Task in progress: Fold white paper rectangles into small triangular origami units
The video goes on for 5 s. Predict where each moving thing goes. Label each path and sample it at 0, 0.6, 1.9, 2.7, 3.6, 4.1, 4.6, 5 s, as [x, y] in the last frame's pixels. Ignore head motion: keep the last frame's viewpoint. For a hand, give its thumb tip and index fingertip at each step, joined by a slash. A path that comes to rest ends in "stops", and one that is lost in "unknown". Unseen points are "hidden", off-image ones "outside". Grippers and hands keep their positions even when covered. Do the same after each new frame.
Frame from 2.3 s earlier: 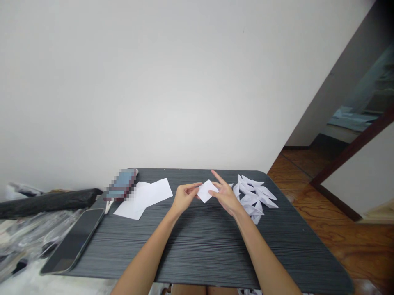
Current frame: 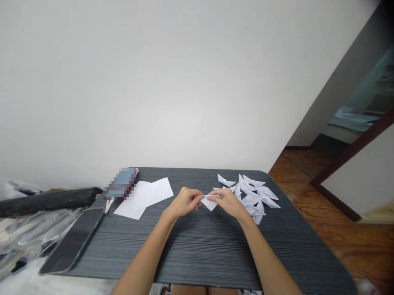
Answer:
white folded paper boat: [210, 202] [207, 197] [204, 206] [205, 205] [198, 205] stops
left hand: [204, 196]/[205, 204] [199, 191]/[203, 189] [205, 214]/[206, 202] [204, 207]/[205, 202] [196, 205]/[200, 207] [192, 202]/[192, 204] [191, 201]/[193, 202] [194, 203]/[195, 198]
right hand: [208, 198]/[205, 200] [208, 193]/[203, 190] [206, 201]/[202, 201] [206, 208]/[201, 203] [203, 207]/[198, 209] [206, 203]/[205, 206] [211, 210]/[202, 209] [211, 210]/[208, 210]

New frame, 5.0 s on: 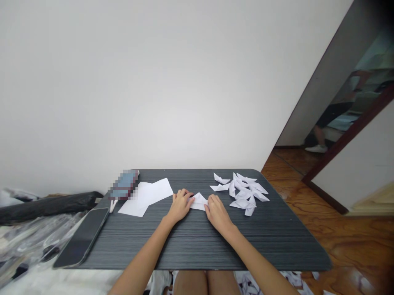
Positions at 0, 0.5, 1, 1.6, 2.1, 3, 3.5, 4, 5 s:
white folded paper boat: [199, 202] [199, 199] [198, 201] [198, 200] [197, 200] [200, 185] [197, 191] [199, 195] [201, 186]
left hand: [193, 199]/[194, 196] [193, 200]/[194, 200] [193, 203]/[195, 205] [192, 199]/[194, 197] [187, 208]/[194, 206] [193, 185]/[197, 190] [191, 190]/[196, 189] [191, 192]/[195, 190] [191, 188]/[192, 188]
right hand: [208, 206]/[206, 205] [204, 199]/[203, 200] [203, 204]/[202, 207] [207, 201]/[202, 196] [212, 212]/[205, 205] [206, 186]/[203, 188] [205, 191]/[200, 190] [208, 192]/[204, 189] [210, 187]/[209, 189]

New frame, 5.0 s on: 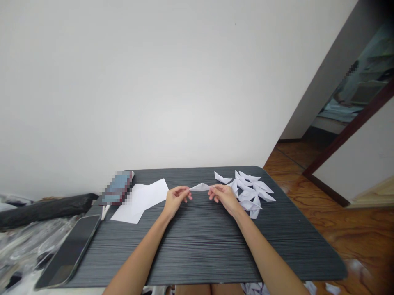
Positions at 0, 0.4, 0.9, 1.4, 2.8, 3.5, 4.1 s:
white folded paper boat: [201, 188] [199, 194] [198, 197] [201, 191] [200, 192] stops
left hand: [189, 191]/[190, 191] [189, 196]/[190, 199] [195, 207]/[192, 201] [197, 195]/[196, 196] [197, 188]/[196, 189] [198, 202]/[201, 194] [196, 197]/[198, 192]
right hand: [211, 188]/[209, 190] [209, 194]/[208, 197] [209, 206]/[206, 200] [207, 194]/[208, 189] [205, 195]/[198, 189] [208, 195]/[201, 187] [205, 200]/[199, 190]

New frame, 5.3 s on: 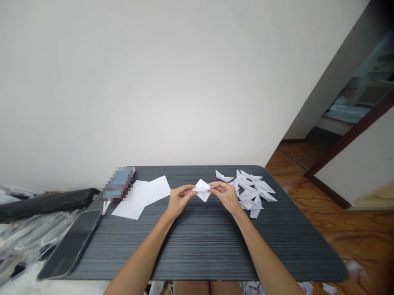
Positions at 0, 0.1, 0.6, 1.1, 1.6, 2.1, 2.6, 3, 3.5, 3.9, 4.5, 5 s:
white folded paper boat: [203, 190] [203, 191] [201, 192] [202, 194] [204, 195] [202, 195] [203, 191] [203, 194] [202, 197] [206, 194] [203, 199] [204, 195]
left hand: [196, 193]/[196, 189] [196, 192]/[196, 190] [199, 192]/[199, 189] [199, 191]/[201, 189] [200, 192]/[200, 184] [198, 190]/[200, 183] [196, 194]/[202, 187] [199, 193]/[202, 195] [198, 194]/[202, 191] [195, 193]/[198, 190] [199, 190]/[205, 199] [201, 194]/[204, 194]
right hand: [209, 191]/[211, 190] [210, 191]/[212, 190] [207, 191]/[211, 193] [206, 191]/[208, 192] [206, 192]/[211, 193] [207, 192]/[206, 191] [210, 191]/[205, 187] [204, 195]/[202, 198] [208, 195]/[202, 191] [213, 193]/[207, 189] [209, 197]/[203, 195] [211, 189]/[204, 186]

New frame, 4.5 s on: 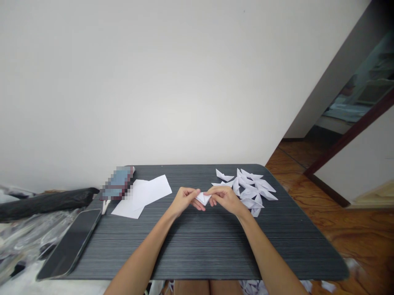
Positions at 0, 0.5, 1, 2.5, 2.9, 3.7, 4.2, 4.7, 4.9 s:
left hand: [199, 189]/[205, 198] [201, 193]/[205, 193] [201, 195]/[206, 194] [201, 192]/[203, 184] [197, 189]/[201, 185] [201, 191]/[204, 198] [206, 196]/[208, 196] [204, 194]/[206, 192] [203, 194]/[207, 189]
right hand: [210, 196]/[204, 194] [211, 188]/[204, 185] [210, 188]/[206, 192] [202, 191]/[197, 186] [205, 190]/[198, 185] [201, 192]/[200, 197] [202, 191]/[201, 194] stops

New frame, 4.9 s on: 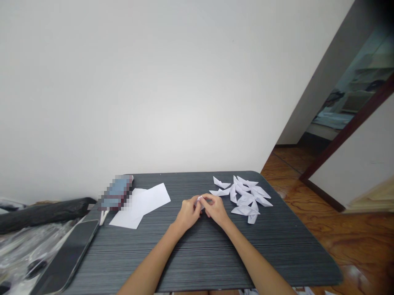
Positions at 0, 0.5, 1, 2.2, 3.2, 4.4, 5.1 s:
white folded paper boat: [200, 202] [201, 202] [202, 201] [199, 200] [200, 200] [199, 211] hidden
left hand: [201, 202]/[205, 197] [199, 203]/[199, 194] [197, 200]/[203, 199] [195, 207]/[199, 200] [199, 202]/[198, 202] [192, 203]/[196, 214] [173, 210]/[172, 200]
right hand: [200, 199]/[198, 201] [199, 200]/[195, 199] [206, 194]/[202, 195] [204, 205]/[203, 204] [199, 202]/[200, 201] [206, 207]/[200, 212] unknown

